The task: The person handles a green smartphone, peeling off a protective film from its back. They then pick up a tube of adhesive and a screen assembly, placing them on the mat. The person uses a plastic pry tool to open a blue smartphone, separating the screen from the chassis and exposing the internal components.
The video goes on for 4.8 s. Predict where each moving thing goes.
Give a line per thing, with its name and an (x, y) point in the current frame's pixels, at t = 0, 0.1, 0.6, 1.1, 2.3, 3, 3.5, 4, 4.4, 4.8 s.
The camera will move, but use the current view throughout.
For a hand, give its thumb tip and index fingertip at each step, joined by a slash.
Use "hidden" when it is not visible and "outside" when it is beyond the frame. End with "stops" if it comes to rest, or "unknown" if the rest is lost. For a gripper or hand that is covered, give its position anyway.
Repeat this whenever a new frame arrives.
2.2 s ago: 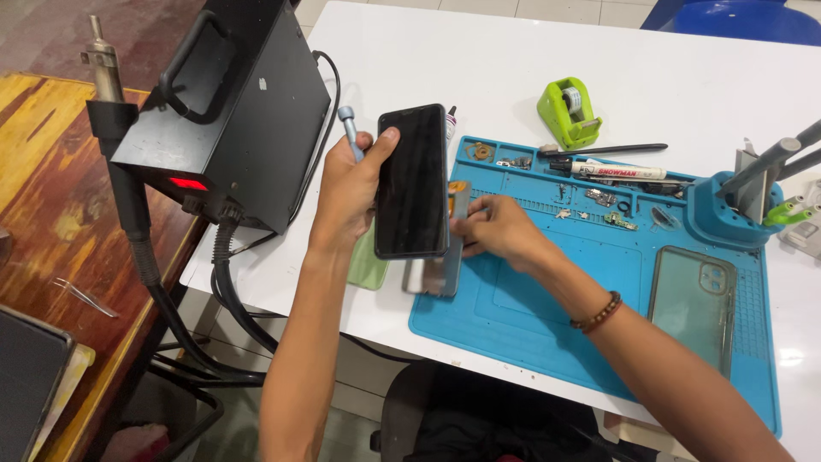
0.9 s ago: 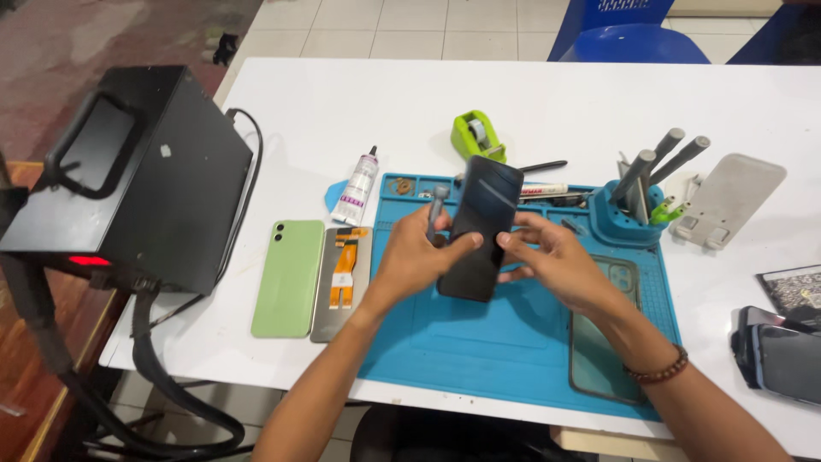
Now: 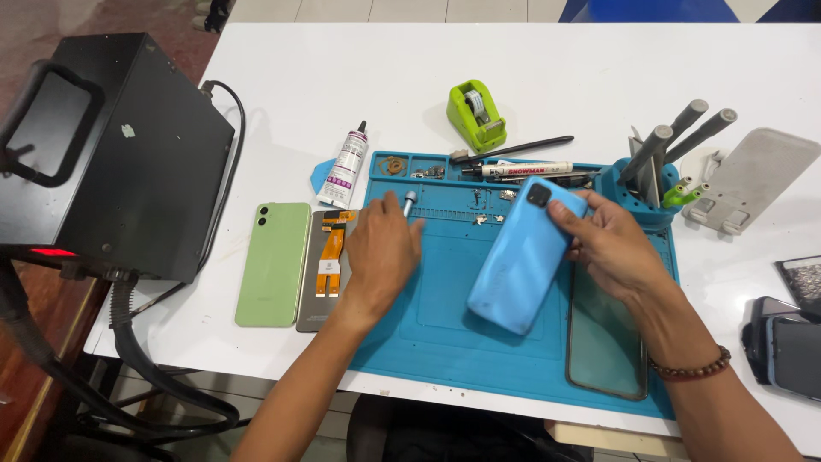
blue smartphone: (526, 255) (539, 253) (525, 241) (534, 240) (525, 298) (490, 287) (537, 307) (571, 326) (596, 298) (554, 258)
light blue precision screwdriver: (407, 208) (395, 229) stops
left hand: (426, 221)/(405, 211) (466, 232)/(450, 217) (511, 287)/(509, 231) (546, 276)/(506, 207) (509, 286)/(502, 280) (511, 298)/(485, 246) (528, 258)/(511, 248) (610, 240)/(599, 236) (587, 216)/(584, 206) (496, 192)/(497, 187)
right hand: (553, 206)/(548, 201) (566, 197)/(558, 193) (549, 214)/(547, 173) (576, 193)/(528, 196) (539, 220)/(536, 248) (518, 248)/(502, 233) (556, 267)/(569, 275) (604, 297)/(635, 286) (641, 276)/(650, 253) (558, 199)/(539, 201)

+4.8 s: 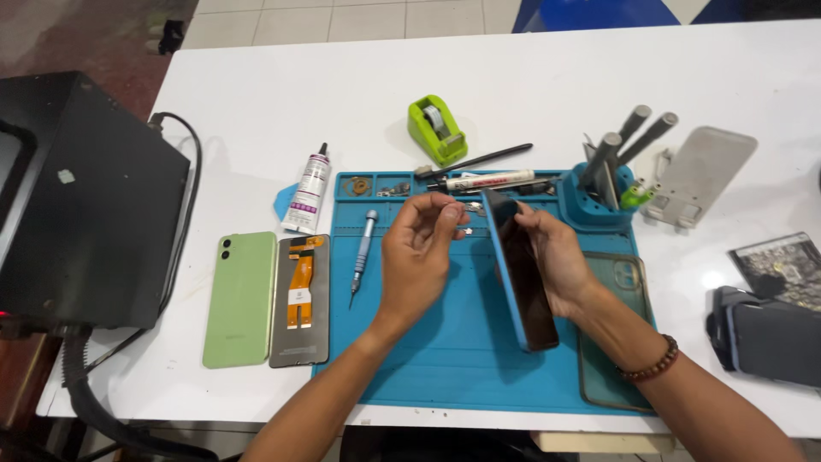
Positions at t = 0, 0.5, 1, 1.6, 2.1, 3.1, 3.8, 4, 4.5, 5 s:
blue smartphone: (521, 271) (521, 287) (523, 287) (523, 293) (518, 279) (518, 285) (515, 285) (517, 284) (520, 279) (528, 269)
thin metal SIM ejector pin: (467, 205) (488, 231) (489, 234) (487, 230) (469, 219) (407, 220) stops
small SIM card tray: hidden hidden hidden hidden hidden hidden (467, 245) (449, 245) (400, 233) (418, 230)
left hand: (458, 211)/(459, 205) (478, 239)/(475, 225) (480, 238)/(477, 224) (477, 236)/(481, 225) (457, 226)/(460, 217) (470, 241)/(474, 246) (460, 237)/(467, 236) (448, 234)/(452, 235) (393, 228)/(390, 217) (408, 232)/(407, 231)
right hand: (520, 212)/(502, 215) (512, 223)/(493, 239) (511, 227)/(489, 241) (514, 232)/(491, 242) (524, 227)/(502, 219) (527, 232)/(520, 214) (526, 233)/(520, 218) (529, 230)/(524, 216) (534, 226)/(531, 211) (545, 217)/(539, 206)

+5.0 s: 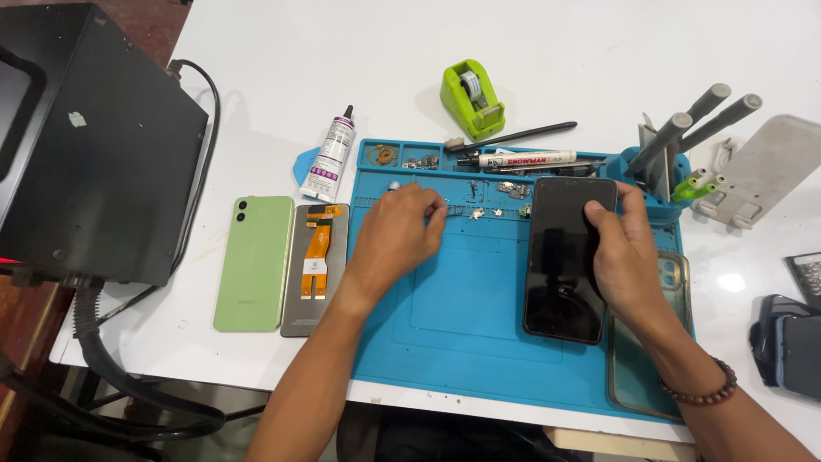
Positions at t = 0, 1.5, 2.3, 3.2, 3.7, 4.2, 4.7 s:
blue smartphone: (568, 261) (521, 264) (416, 260) (548, 268) (560, 264) (563, 268) (564, 269)
flat blue plastic pry tool: (305, 166) (305, 166) (310, 185) (481, 210) (492, 228) (504, 229) (480, 231)
white adhesive tube: (330, 157) (330, 157) (330, 178) (333, 160) stops
left hand: (440, 212)/(439, 210) (513, 263)/(498, 255) (297, 184)/(286, 172) (514, 201)/(516, 185) (500, 206)/(534, 186) (517, 231)/(525, 206) (501, 222)/(503, 195)
right hand: (594, 206)/(587, 193) (555, 240)/(549, 215) (421, 215)/(417, 184) (586, 218)/(577, 181) (581, 216)/(593, 182) (582, 219)/(598, 187) (585, 221)/(600, 188)

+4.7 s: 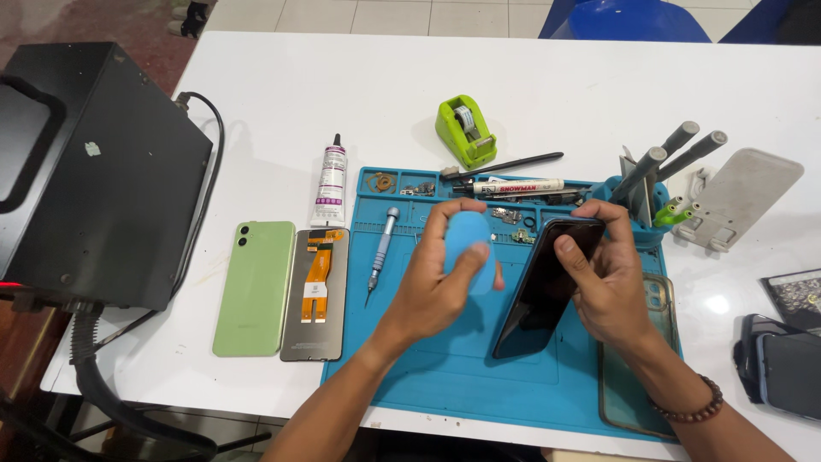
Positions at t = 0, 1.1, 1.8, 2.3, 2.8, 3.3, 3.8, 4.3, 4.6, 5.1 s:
blue smartphone: (546, 287) (541, 289) (536, 285) (537, 284) (541, 282) (554, 268) (547, 269) (554, 265) (545, 267) (511, 266)
flat blue plastic pry tool: (468, 250) (484, 254) (488, 250) (489, 259) hidden hidden hidden (454, 285) (440, 281) (423, 251)
left hand: (487, 242)/(488, 218) (514, 247)/(506, 235) (513, 246)/(504, 232) (512, 246)/(499, 240) (495, 297)/(487, 295) (495, 284)/(490, 270) (463, 290)/(475, 269) (464, 281)/(458, 278) (456, 271)/(453, 271) (455, 262)/(447, 231)
right hand: (564, 242)/(576, 213) (547, 254)/(570, 222) (543, 254)/(565, 222) (540, 250)/(564, 220) (551, 241)/(578, 219) (549, 276)/(563, 243) (551, 261)/(575, 242) (571, 245)/(599, 237) (569, 246)/(587, 242) (539, 293)/(561, 282)

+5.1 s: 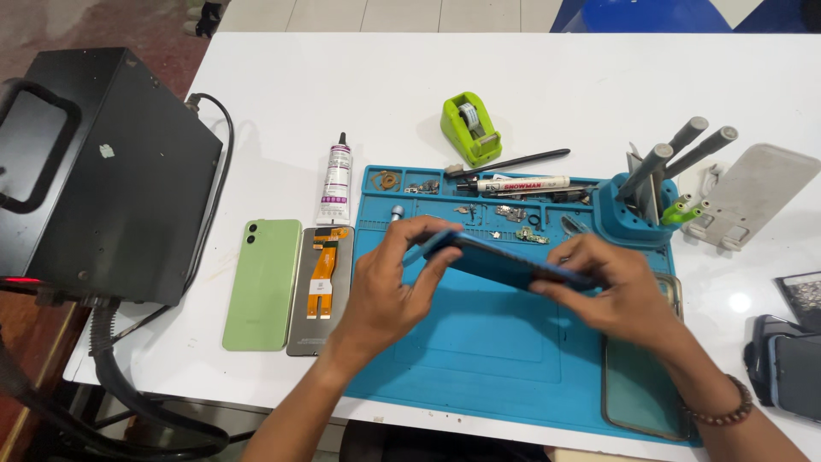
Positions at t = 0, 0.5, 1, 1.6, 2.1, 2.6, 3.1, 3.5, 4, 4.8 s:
blue smartphone: (513, 264) (542, 271) (534, 274) (532, 272) (537, 274) (540, 275) (542, 294) (536, 311) (508, 296) (527, 283)
flat blue plastic pry tool: (421, 250) (531, 284) (497, 278) (460, 268) (482, 259) (477, 257) (479, 279) (483, 302) (515, 344) (447, 292)
left hand: (456, 261)/(447, 230) (505, 290)/(524, 268) (486, 279)/(498, 261) (479, 274)/(496, 255) (480, 261)/(495, 247) (492, 264)/(492, 246) (496, 278)/(488, 264) (485, 303)/(484, 285) (525, 338)/(533, 319) (440, 302)/(448, 282)
right hand: (542, 292)/(565, 280) (556, 267)/(494, 231) (575, 266)/(498, 250) (577, 256)/(507, 244) (577, 265)/(556, 271) (576, 286)/(567, 245) (618, 294)/(515, 261) (590, 302)/(509, 273) (532, 349)/(511, 288) (604, 267)/(548, 266)

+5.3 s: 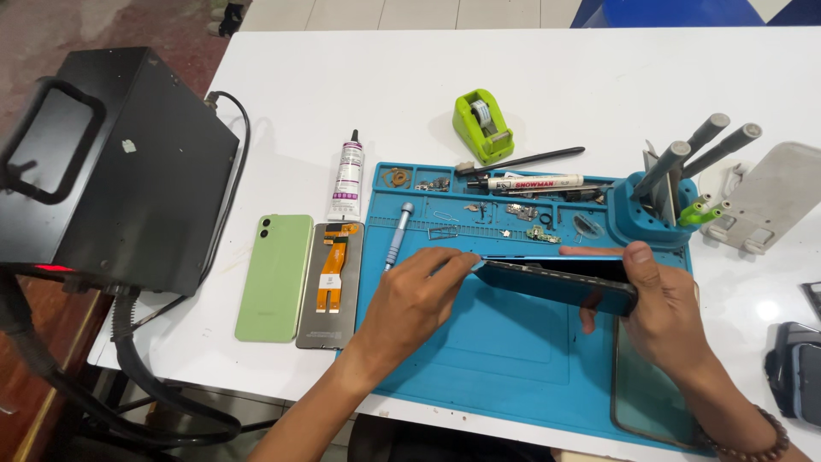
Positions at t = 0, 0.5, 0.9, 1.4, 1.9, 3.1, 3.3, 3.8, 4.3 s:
blue smartphone: (554, 282) (559, 284) (563, 283) (564, 271) (563, 267) (521, 278) (499, 284) (478, 293) (453, 282)
blue phone back cover: (558, 261) (561, 254) (563, 253) (561, 237) hidden (531, 270) (522, 275) (533, 277) (545, 292)
flat blue plastic pry tool: (477, 264) (471, 259) (451, 260) (465, 275) (396, 186) (410, 214) stops
left hand: (460, 278)/(473, 256) (455, 270)/(469, 250) (466, 262)/(465, 252) (476, 278)/(462, 284) (391, 186)/(386, 168) (515, 281)/(482, 224) (491, 280)/(501, 250) (491, 285)/(487, 248) (462, 282)/(445, 239)
right hand: (635, 247)/(570, 259) (651, 245)/(583, 264) (656, 239)/(585, 260) (654, 216)/(578, 239) (648, 212)/(581, 238) (575, 300)/(548, 258) (559, 315)/(553, 262) (575, 298)/(549, 260) (565, 306)/(572, 251)

